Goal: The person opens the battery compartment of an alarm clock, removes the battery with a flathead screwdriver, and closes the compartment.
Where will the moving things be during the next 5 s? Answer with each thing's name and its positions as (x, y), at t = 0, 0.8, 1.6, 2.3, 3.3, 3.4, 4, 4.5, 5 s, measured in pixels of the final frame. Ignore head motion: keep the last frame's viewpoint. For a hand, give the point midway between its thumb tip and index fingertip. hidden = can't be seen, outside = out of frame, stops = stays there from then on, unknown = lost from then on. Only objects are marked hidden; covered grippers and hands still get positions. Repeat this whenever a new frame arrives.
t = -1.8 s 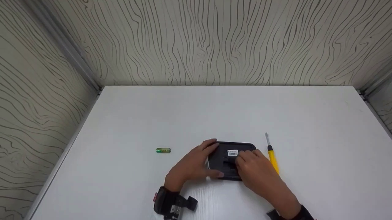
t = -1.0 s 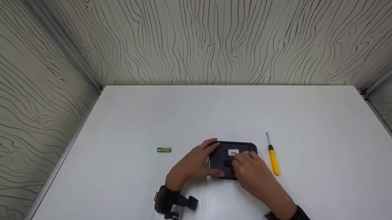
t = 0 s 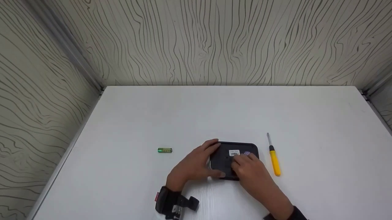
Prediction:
black rectangular alarm clock: (235, 161) (235, 161) (235, 161) (235, 161) (238, 156) (239, 156) (239, 154) (239, 153) (243, 152)
black battery compartment cover: (234, 165) (234, 166) (234, 165) (234, 165) (237, 161) stops
right hand: (240, 172) (238, 173) (243, 163) (250, 166) (256, 163) (256, 163) (258, 161) (257, 158) (261, 158)

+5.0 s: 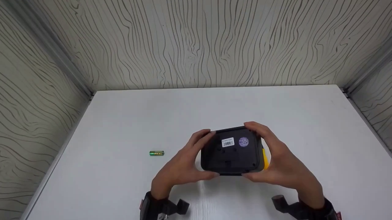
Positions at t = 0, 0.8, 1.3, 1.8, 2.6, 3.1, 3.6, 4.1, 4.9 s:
black rectangular alarm clock: (232, 151) (235, 155) (235, 155) (232, 155) (224, 150) stops
black battery compartment cover: (228, 157) (225, 161) (224, 162) (221, 162) (214, 159) hidden hidden hidden hidden
left hand: (221, 158) (234, 162) (234, 161) (231, 160) (224, 157) (221, 156) (220, 157) (220, 160) (218, 161)
right hand: (250, 155) (244, 162) (242, 164) (240, 162) (244, 158) (241, 160) (238, 161) (237, 163) (233, 164)

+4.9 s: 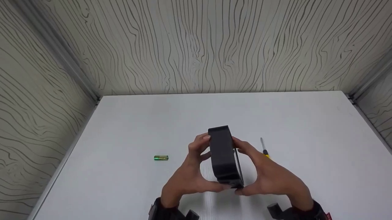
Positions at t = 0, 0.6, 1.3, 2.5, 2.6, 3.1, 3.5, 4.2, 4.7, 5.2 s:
left hand: (223, 166) (223, 163) (219, 157) (218, 158) (218, 159) (219, 160) (218, 160) (216, 163) stops
right hand: (237, 170) (243, 168) (245, 165) (249, 163) (250, 162) (250, 163) (251, 163) (248, 163) (247, 164) (245, 165)

